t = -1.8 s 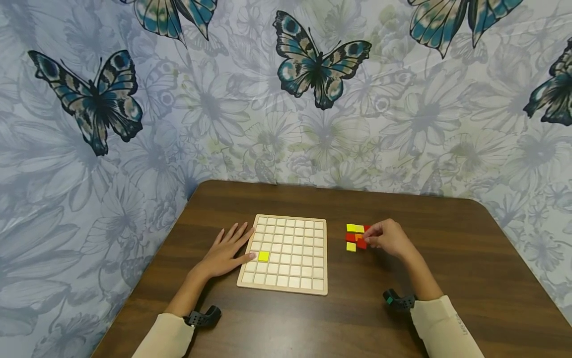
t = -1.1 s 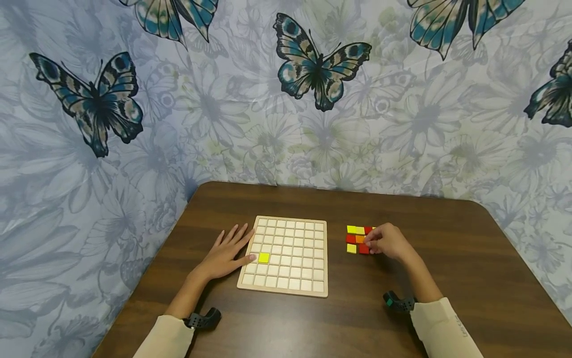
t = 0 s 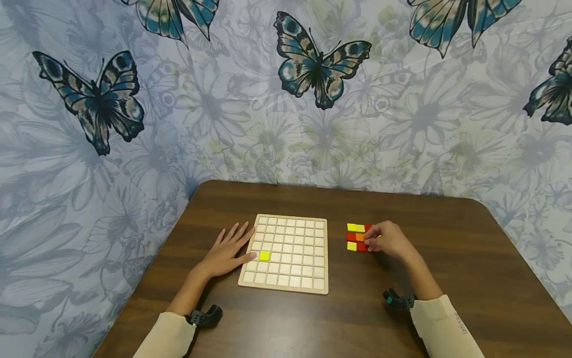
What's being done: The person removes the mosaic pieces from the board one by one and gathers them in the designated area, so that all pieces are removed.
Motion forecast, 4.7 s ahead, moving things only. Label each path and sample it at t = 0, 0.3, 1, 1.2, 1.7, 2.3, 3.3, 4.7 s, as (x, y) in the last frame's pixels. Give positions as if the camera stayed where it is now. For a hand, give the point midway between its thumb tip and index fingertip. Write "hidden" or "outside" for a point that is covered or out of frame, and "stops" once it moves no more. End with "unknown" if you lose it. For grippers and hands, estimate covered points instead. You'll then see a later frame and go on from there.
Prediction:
yellow square mosaic tile: (265, 256) (265, 256) (265, 256) (265, 256) (265, 256) (265, 256) (264, 255) (289, 251)
right hand: (357, 242) (353, 240) (325, 245) (314, 244) (285, 248) (262, 251) (260, 255) (283, 249)

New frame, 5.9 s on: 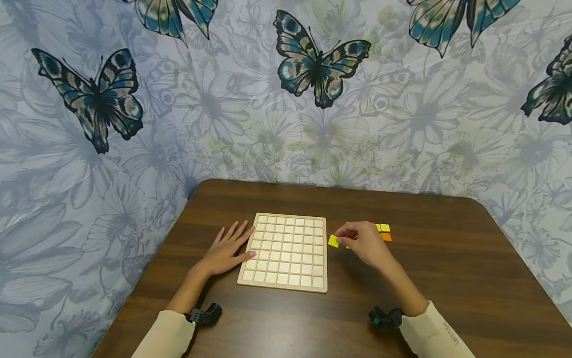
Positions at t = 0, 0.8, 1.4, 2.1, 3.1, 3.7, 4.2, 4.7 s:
yellow square mosaic tile: (334, 241) (357, 233) (366, 235) (370, 240) (371, 246) stops
right hand: (328, 239) (352, 231) (360, 232) (365, 237) stops

